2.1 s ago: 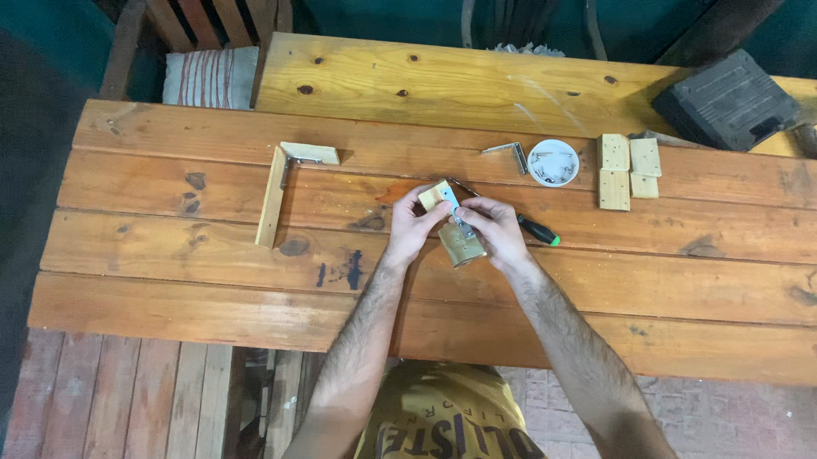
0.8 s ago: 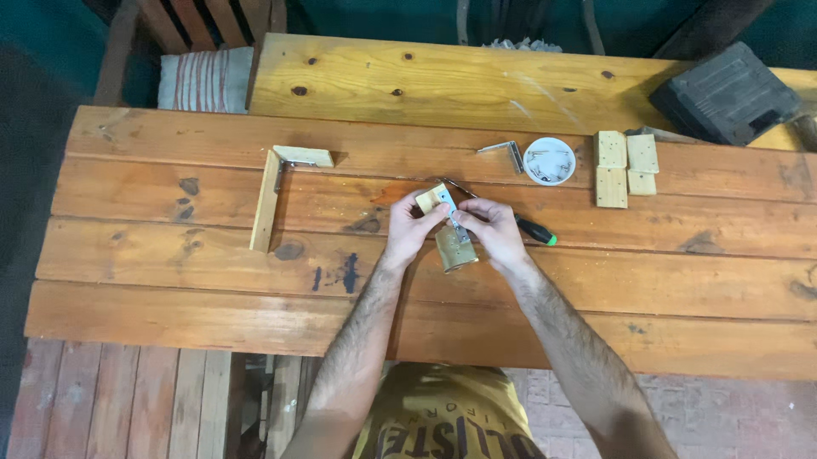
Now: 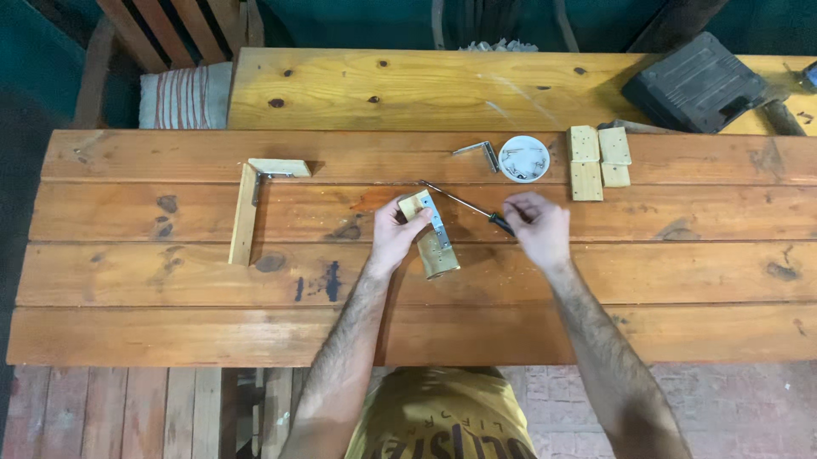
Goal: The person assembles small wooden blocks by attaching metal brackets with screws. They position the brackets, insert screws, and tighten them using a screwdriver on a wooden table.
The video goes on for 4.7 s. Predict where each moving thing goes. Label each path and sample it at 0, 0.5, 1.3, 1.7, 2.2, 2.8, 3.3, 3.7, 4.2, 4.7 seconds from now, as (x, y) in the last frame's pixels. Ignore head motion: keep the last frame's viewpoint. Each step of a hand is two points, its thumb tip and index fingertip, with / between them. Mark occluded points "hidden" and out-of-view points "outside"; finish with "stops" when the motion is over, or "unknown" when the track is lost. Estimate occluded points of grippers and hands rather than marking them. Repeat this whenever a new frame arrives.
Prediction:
wooden block assembly with metal bracket: (430, 235) (482, 211) (470, 214) (466, 222) (467, 227) (468, 231) (462, 227) (449, 222) (426, 217) (426, 217)
small metal screw: hidden hidden (491, 179) (467, 192) (469, 199) (467, 202) (459, 197) (441, 190) (416, 187) (417, 188)
left hand: (431, 211)/(424, 201) (482, 186)/(477, 173) (471, 195)/(462, 177) (468, 204)/(454, 184) (467, 209)/(461, 200) (471, 209)/(466, 202) (460, 209)/(454, 202) (443, 199)/(436, 192) (411, 198)/(403, 194) (412, 198)/(405, 195)
right hand: (504, 208)/(506, 201) (519, 175)/(522, 168) (497, 188)/(497, 177) (473, 200)/(470, 195) (477, 203)/(473, 198) (465, 209)/(470, 197) (491, 205)/(493, 200) (502, 223)/(502, 210) (515, 223)/(515, 211) (513, 217)/(512, 207)

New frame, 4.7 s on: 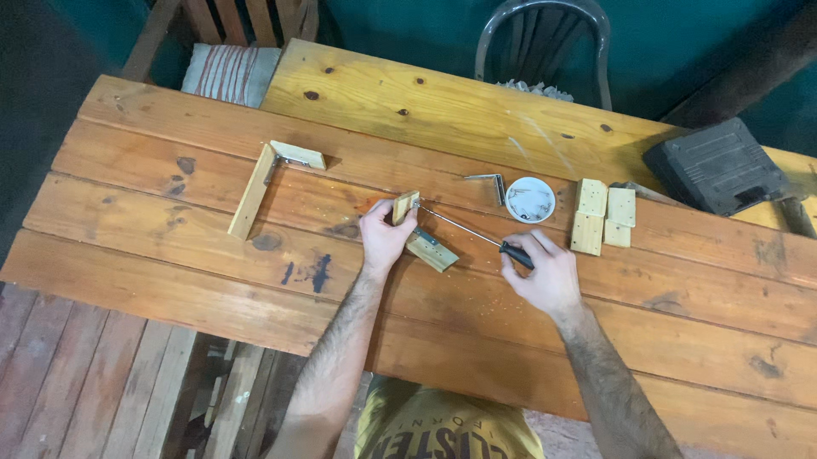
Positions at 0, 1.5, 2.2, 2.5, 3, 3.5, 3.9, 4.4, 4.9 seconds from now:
left hand: (413, 214)/(408, 209) (415, 215)/(409, 215) (416, 214)/(411, 214) (418, 214)/(413, 212) (419, 214)/(416, 213) (419, 215)/(417, 214) (421, 214)/(418, 212) stops
right hand: (503, 253)/(504, 244) (509, 251)/(504, 245) (506, 254)/(502, 247) (503, 260)/(505, 242) (503, 253)/(501, 246) (501, 257)/(503, 248) (499, 260)/(493, 252) (505, 253)/(503, 257) (506, 257)/(506, 262)

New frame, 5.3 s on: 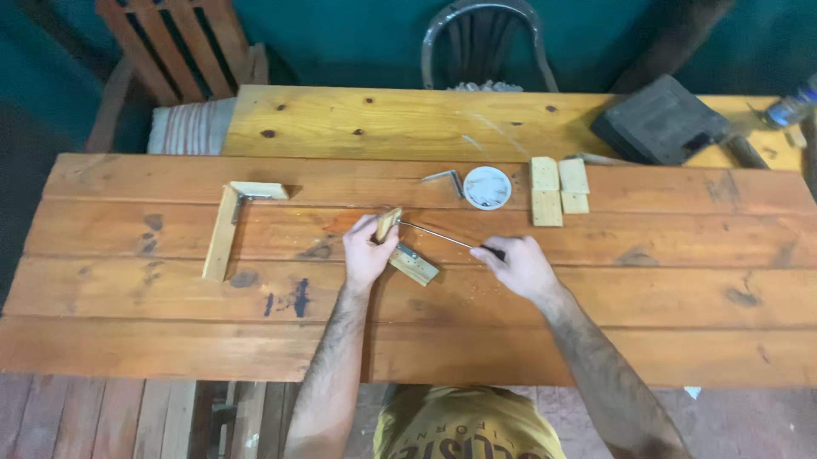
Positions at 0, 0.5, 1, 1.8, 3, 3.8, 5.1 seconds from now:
left hand: (394, 228)/(393, 222) (395, 228)/(394, 223) (395, 230)/(394, 222) (394, 227)/(393, 223) (395, 225)/(394, 220) (391, 224)/(388, 210) (410, 244)/(406, 225)
right hand: (477, 253)/(481, 258) (475, 261)/(482, 255) (479, 251)/(485, 251) (471, 262)/(481, 245) (477, 246)/(485, 250) (478, 245)/(482, 242) (408, 235)/(411, 222)

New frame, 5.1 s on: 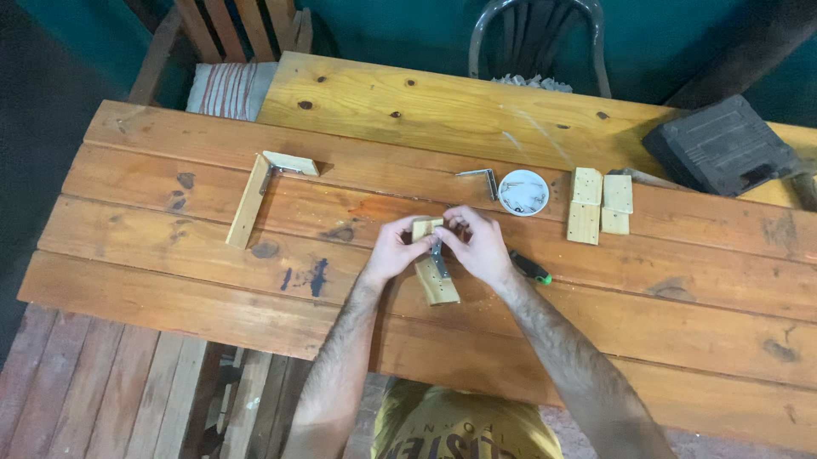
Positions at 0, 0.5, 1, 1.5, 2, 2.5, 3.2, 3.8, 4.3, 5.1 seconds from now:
wooden block assembly with metal bracket: (434, 260) (355, 218) (338, 210) (273, 228) (363, 216) (468, 228) stops
black and green screwdriver: (517, 259) (498, 238) (510, 251) (510, 251) (510, 251) (510, 251) (510, 251) hidden hidden (506, 249)
small metal screw: hidden hidden hidden hidden hidden hidden (494, 207) (472, 223) (466, 228) (469, 221)
left hand: (438, 241)/(437, 220) (357, 201)/(348, 191) (340, 194)/(329, 191) (279, 215)/(265, 216) (363, 199)/(351, 195) (463, 206)/(456, 189) (469, 213)/(461, 192) (466, 214)/(457, 194) stops
right hand: (438, 231)/(443, 218) (468, 229)/(467, 226) (538, 225)/(533, 222) (570, 236)/(565, 233) (581, 240)/(576, 236) (522, 206)/(520, 201) (497, 211)/(498, 202) (474, 229)/(473, 221) (471, 231)/(474, 225) (497, 261)/(507, 244)

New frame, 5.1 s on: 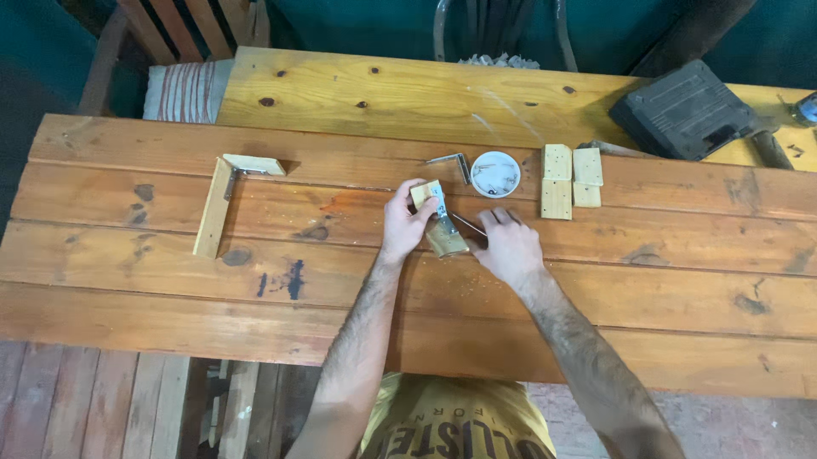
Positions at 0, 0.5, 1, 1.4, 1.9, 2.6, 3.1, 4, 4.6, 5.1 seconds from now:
wooden block assembly with metal bracket: (438, 219) (396, 207) (399, 210) stops
black and green screwdriver: (481, 232) (480, 217) (469, 214) (468, 211) (467, 214) stops
small metal screw: (442, 208) (390, 197) (393, 202) (394, 200) (394, 201) hidden hidden hidden hidden hidden
left hand: (434, 199)/(426, 183) (381, 192)/(368, 180) (386, 195)/(374, 179) stops
right hand: (473, 245)/(481, 227) (487, 228)/(487, 218) (483, 223)/(481, 216) (480, 219)/(480, 215) (478, 221)/(478, 217) (477, 223)/(478, 212) (477, 228)/(482, 216) (471, 233)/(484, 218) (470, 224)/(483, 225) (470, 221)/(486, 229)

